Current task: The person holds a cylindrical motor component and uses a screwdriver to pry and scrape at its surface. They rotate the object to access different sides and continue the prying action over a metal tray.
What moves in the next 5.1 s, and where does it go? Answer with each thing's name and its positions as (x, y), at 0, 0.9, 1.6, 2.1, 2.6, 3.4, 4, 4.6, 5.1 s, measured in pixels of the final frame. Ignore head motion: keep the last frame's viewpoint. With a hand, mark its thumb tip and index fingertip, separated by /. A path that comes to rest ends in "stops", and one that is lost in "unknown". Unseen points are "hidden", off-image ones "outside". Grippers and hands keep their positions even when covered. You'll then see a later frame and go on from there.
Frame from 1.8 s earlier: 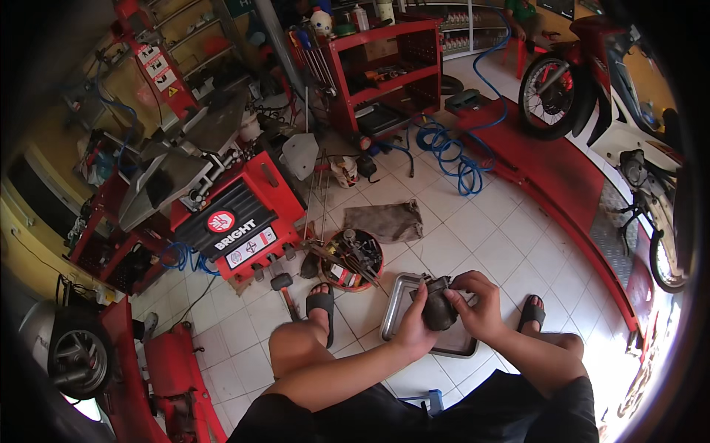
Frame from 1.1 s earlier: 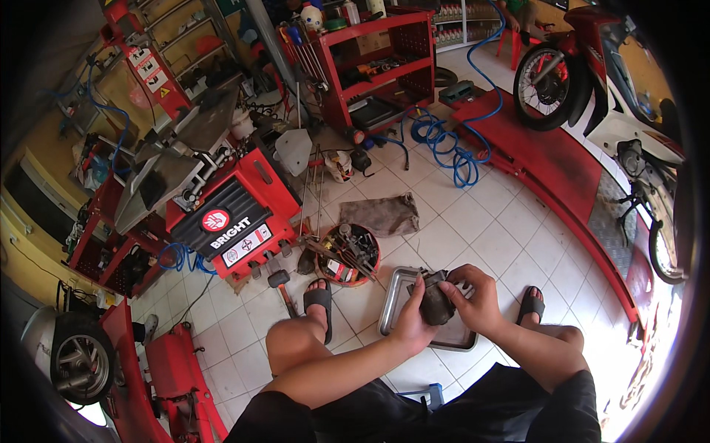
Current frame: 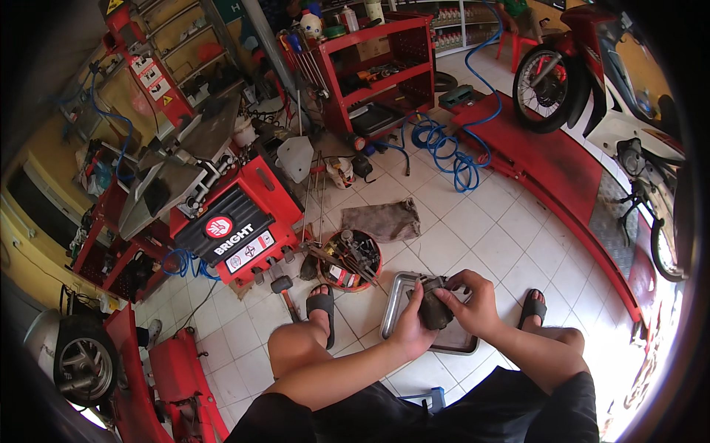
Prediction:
left hand: (414, 284)/(438, 284) (418, 285)/(440, 280) (422, 283)/(440, 277) (417, 281)/(441, 279) (415, 281)/(442, 282) (412, 278)/(441, 276) (425, 273)/(450, 273) (417, 275)/(447, 274) (412, 275)/(444, 276)
right hand: (441, 292)/(449, 289) (443, 290)/(447, 292) (448, 291)/(450, 291) (444, 292)/(447, 291) (445, 290)/(450, 289) (443, 281)/(448, 282) (453, 276)/(460, 283) (445, 288)/(453, 283) (446, 286)/(452, 281)

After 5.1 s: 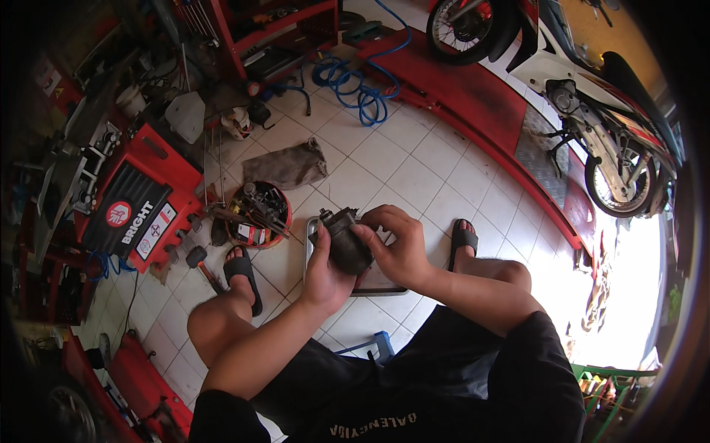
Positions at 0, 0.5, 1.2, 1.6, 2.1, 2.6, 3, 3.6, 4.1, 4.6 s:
dark cylindrical starter motor: (346, 243) (346, 248) (346, 248) (347, 250) (344, 247) (346, 248) (345, 246) (323, 211) (323, 212) (336, 200)
left hand: (313, 225)/(352, 219) (316, 228)/(353, 222) (316, 231)/(351, 224) (316, 232)/(352, 221) (314, 230)/(352, 221) (316, 232)/(352, 223) (316, 229)/(351, 219) (299, 189)/(327, 178) (296, 194)/(328, 179) (313, 177)/(346, 170)
right hand: (356, 232)/(363, 225) (352, 238)/(360, 231) (356, 235)/(364, 229) (355, 235)/(362, 228) (352, 239)/(360, 228) (356, 238)/(362, 231) (355, 227)/(359, 224) (315, 199)/(325, 188) (315, 191)/(324, 187) (328, 190)/(337, 186)

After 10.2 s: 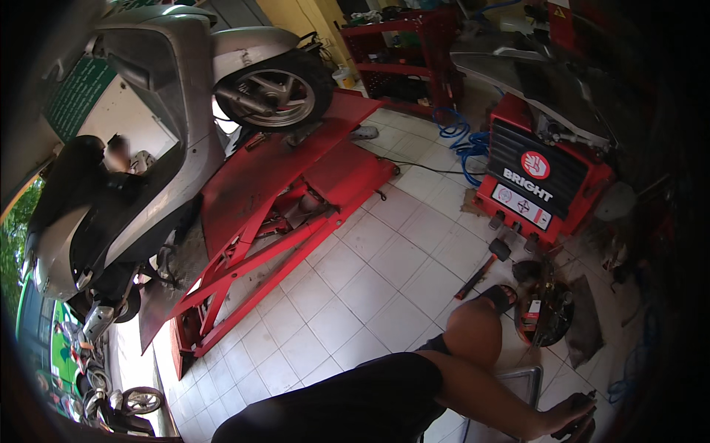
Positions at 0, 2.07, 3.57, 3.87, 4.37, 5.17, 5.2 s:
dark cylindrical starter motor: (574, 416) (584, 398) (566, 412) (566, 421) (571, 421) (600, 390) (601, 389)
left hand: (594, 401)/(586, 416) (597, 392)/(594, 386) (593, 366)/(574, 390) (593, 387)/(576, 399) (595, 394)/(580, 404) (619, 333)/(597, 374) (619, 330)/(598, 373)
right hand: (593, 417)/(587, 416) (566, 418)/(577, 407) (555, 429)/(571, 428) (568, 426)/(575, 426) (573, 423)/(580, 424) (536, 422)/(529, 424) (524, 421)/(516, 423)

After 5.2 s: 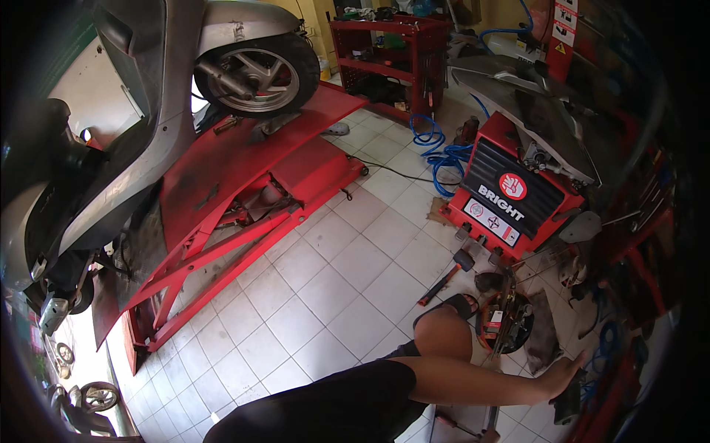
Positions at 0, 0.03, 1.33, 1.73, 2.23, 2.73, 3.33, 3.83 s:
dark cylindrical starter motor: (567, 396) (567, 395) (542, 403) (543, 403) (541, 401) (542, 401) (543, 391) (544, 394)
long red-handled screwdriver: (457, 426) (457, 426) outside outside outside outside outside outside
left hand: (584, 348)/(563, 382) (584, 345)/(564, 382) (576, 370)/(554, 388) (576, 373)/(553, 388) (575, 371)/(554, 386) (573, 376)/(558, 380) (572, 360)/(560, 369) (576, 365)/(563, 372)
right hand: (496, 424)/(489, 425) (484, 423)/(476, 424) outside outside outside outside outside outside

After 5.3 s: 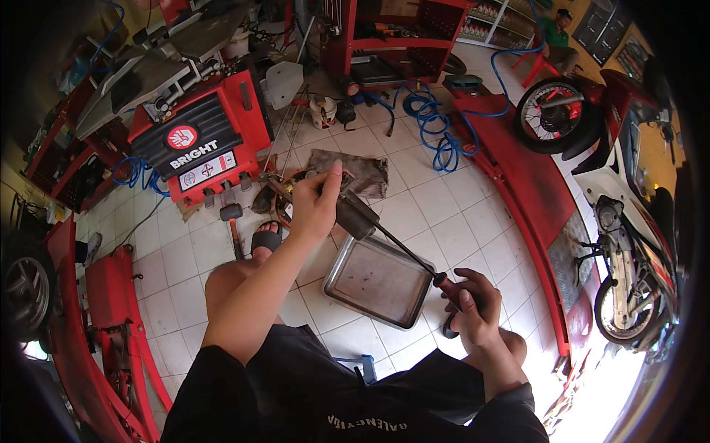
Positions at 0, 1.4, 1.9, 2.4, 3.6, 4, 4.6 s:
dark cylindrical starter motor: (353, 212) (363, 238) (370, 245) (376, 246) (388, 256) (392, 259) (376, 232)
long red-handled screwdriver: (419, 261) (391, 297) (396, 292) (399, 290) (409, 304) (416, 307) (428, 287)
left hand: (339, 166)/(339, 191) (378, 198)/(371, 204) (388, 209)/(380, 216) (394, 212)/(384, 216) (396, 219)/(394, 230) (411, 250)/(400, 239) (383, 210)/(380, 206)
right hand: (455, 296)/(460, 269) (398, 310)/(391, 321) (402, 304)/(393, 309) (401, 301)/(396, 306) (414, 296)/(402, 315) (416, 295)/(410, 311) (434, 321)/(447, 277)

